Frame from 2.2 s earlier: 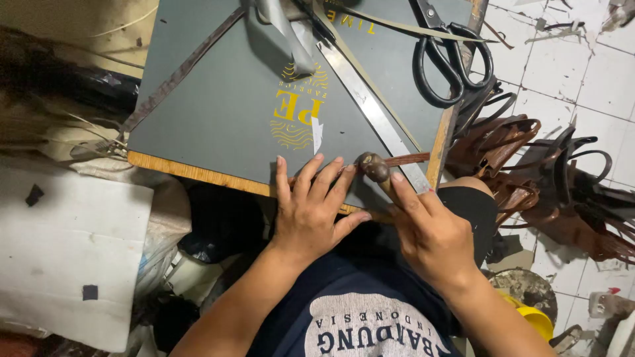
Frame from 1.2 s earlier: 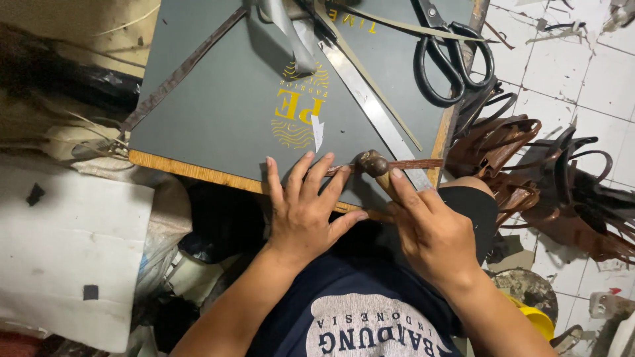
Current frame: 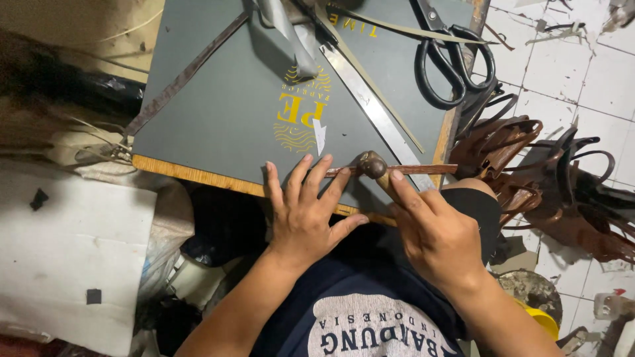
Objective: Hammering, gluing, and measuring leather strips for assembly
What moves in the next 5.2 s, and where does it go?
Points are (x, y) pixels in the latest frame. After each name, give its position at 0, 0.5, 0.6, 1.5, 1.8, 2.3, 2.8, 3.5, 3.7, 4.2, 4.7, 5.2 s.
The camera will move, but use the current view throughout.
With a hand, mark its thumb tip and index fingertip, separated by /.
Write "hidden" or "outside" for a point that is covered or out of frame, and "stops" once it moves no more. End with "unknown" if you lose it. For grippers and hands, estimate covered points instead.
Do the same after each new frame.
wooden-handled ball-peen hammer: (386, 182) (383, 186) (383, 183) (379, 185) (378, 183) (370, 186) (363, 186) (360, 187) (355, 182) (349, 181) (349, 186) (367, 190)
left hand: (369, 219)/(347, 171) (369, 219)/(347, 171) (368, 220)/(347, 172) (361, 222)/(339, 176) (364, 220)/(342, 173) (360, 222)/(338, 176) (359, 222)/(338, 176) (355, 217)/(337, 179) (356, 218)/(335, 178) (359, 219)/(337, 178) (353, 220)/(331, 179) (354, 219)/(330, 173)
right hand: (399, 204)/(393, 177) (398, 208)/(390, 181) (397, 207)/(392, 178) (395, 208)/(386, 178) (390, 205)/(383, 177) (385, 208)/(377, 180) (381, 206)/(368, 180) (375, 205)/(364, 178) (373, 204)/(362, 177) (367, 205)/(356, 176) (364, 207)/(356, 180) (380, 211)/(373, 185)

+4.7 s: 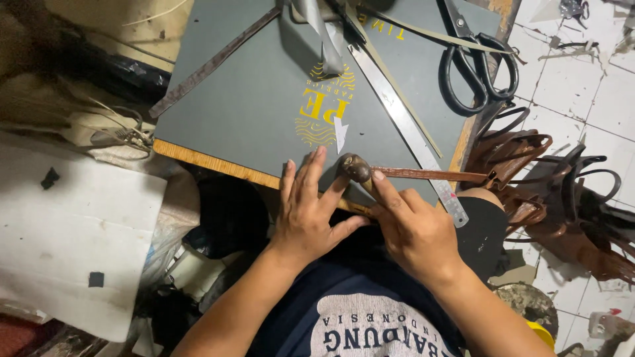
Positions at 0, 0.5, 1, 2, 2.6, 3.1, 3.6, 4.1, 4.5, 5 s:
wooden-handled ball-peen hammer: (368, 184) (385, 190) (398, 193) (454, 205) (448, 209) (449, 212) (447, 213) (412, 197) (399, 197) (396, 198)
reddish-brown leather strip: (415, 174) (415, 173) (414, 173) (386, 189) (393, 185) (393, 183) (384, 181) (380, 179) (400, 171) (399, 173)
left hand: (370, 218)/(350, 176) (371, 218)/(350, 170) (366, 216)/(350, 176) (364, 213)/(362, 185) (369, 196)/(369, 189) (365, 196)/(364, 189) (364, 188)/(361, 185) (368, 199)/(370, 187) (380, 216)/(368, 185) (383, 227)/(366, 188)
right hand: (381, 206)/(376, 179) (396, 211)/(392, 185) (406, 217)/(407, 190) (451, 223)/(469, 198) (444, 226)/(460, 198) (444, 231)/(460, 203) (443, 231)/(459, 202) (422, 220)/(423, 193) (412, 218)/(408, 192) (409, 218)/(407, 195)

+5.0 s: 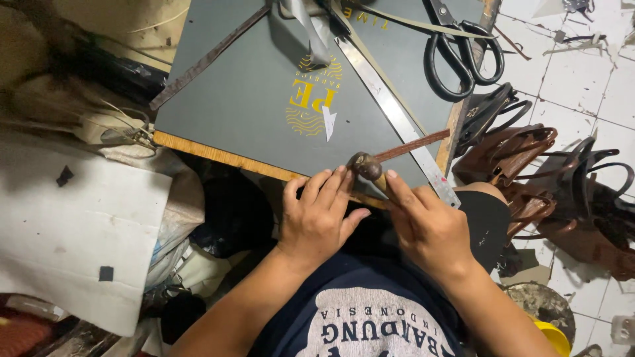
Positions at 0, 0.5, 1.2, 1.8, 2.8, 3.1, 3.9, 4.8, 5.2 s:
wooden-handled ball-peen hammer: (381, 182) (389, 178) (392, 197) (394, 189) (420, 197) (427, 202) (459, 210) (486, 222) (458, 236)
reddish-brown leather strip: (382, 157) (387, 154) (347, 170) (344, 169) (345, 172) (347, 172) (370, 210) (379, 217) (401, 243)
left hand: (369, 210)/(351, 173) (365, 212)/(350, 174) (346, 206)/(324, 168) (374, 220)/(354, 169) (384, 242)/(375, 178) (382, 239)/(381, 177) (368, 223)/(363, 214) (322, 211)/(321, 206) (389, 254)/(399, 246)
right hand: (396, 202)/(390, 178) (398, 199)/(396, 173) (399, 217)/(402, 189) (404, 204)/(400, 174) (423, 212)/(426, 182) (426, 218)/(431, 189) (420, 223)/(435, 221) (446, 229)/(459, 221) (430, 246)/(434, 221)

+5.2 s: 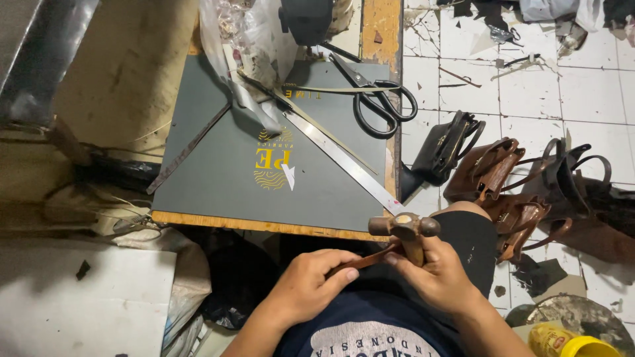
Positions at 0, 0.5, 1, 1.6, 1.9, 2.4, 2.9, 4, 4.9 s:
wooden-handled ball-peen hammer: (412, 244) (426, 215) (368, 201) (357, 206) (356, 209) (359, 191) (373, 198) stops
reddish-brown leather strip: (365, 261) (325, 211) (302, 218) (270, 232) (270, 232) (300, 212) (304, 206) (321, 225) (313, 214)
left hand: (353, 271)/(363, 263) (322, 217)/(320, 212) (326, 211)/(335, 205) (349, 230)/(331, 201) (348, 231)/(331, 201) (302, 221)/(302, 208) (291, 195)/(293, 186) (334, 231)/(326, 207) (333, 227)/(329, 209)
right hand: (393, 258)/(391, 236) (414, 225)/(417, 229) (366, 211)/(365, 178) (363, 216)/(357, 186) (361, 217)/(356, 188) (367, 205)/(361, 185) (342, 256)/(328, 241) (368, 236)/(368, 220) (355, 244)/(356, 220)

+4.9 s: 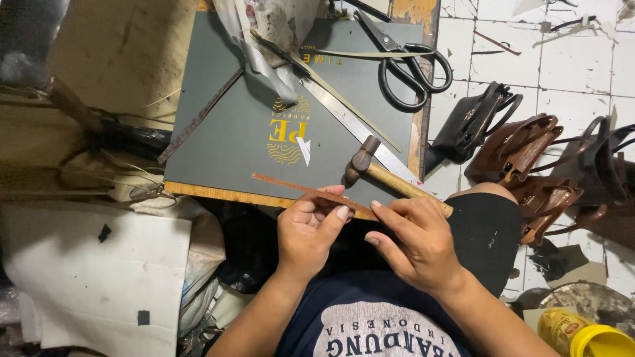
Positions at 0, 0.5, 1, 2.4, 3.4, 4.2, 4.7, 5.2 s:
reddish-brown leather strip: (325, 195) (349, 196) (366, 197) (366, 215) (368, 209) (344, 216) (333, 215) (335, 204)
left hand: (347, 209)/(342, 190) (355, 210)/(353, 196) (360, 213)/(362, 201) (356, 212)/(360, 214) (357, 219)/(360, 221) (357, 225)/(357, 216) (321, 202)/(333, 198) (316, 175)/(326, 173)
right hand: (370, 229)/(372, 205) (366, 219)/(360, 213) (371, 219)/(365, 223) (376, 220)/(380, 226) (370, 224)/(359, 213) (363, 224)/(359, 220) (345, 232)/(339, 223) (349, 228)/(348, 224)

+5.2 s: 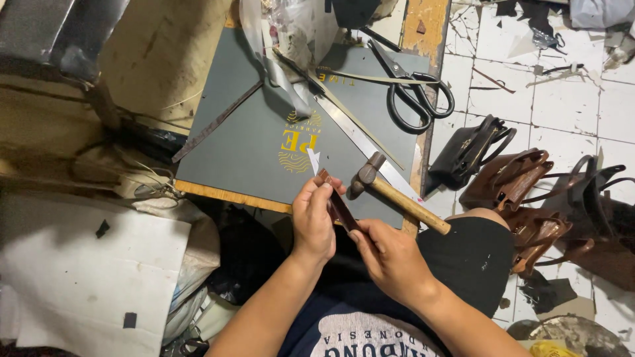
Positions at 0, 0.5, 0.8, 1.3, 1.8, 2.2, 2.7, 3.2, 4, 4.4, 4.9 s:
reddish-brown leather strip: (343, 213) (344, 221) (343, 224) (330, 216) (322, 213) (366, 228) (377, 232) (372, 221) (374, 224) (373, 212) (374, 218)
left hand: (327, 184)/(336, 183) (322, 181)/(319, 201) (319, 165)/(316, 197) (288, 156)/(292, 184) (259, 171)/(268, 185) (383, 246)/(375, 209) (383, 237)/(379, 229) (363, 207)/(366, 216) (366, 207)/(367, 210) (364, 207)/(365, 209) (364, 212)/(365, 216)
right hand: (356, 236)/(355, 232) (357, 239)/(351, 242) (355, 241)/(353, 247) (360, 248)/(354, 249) (374, 235)/(359, 229) (384, 237)/(368, 229) (383, 241)/(385, 210) (376, 221)/(388, 197) (382, 212)/(392, 194) (379, 213)/(387, 186) (386, 211)/(390, 188)

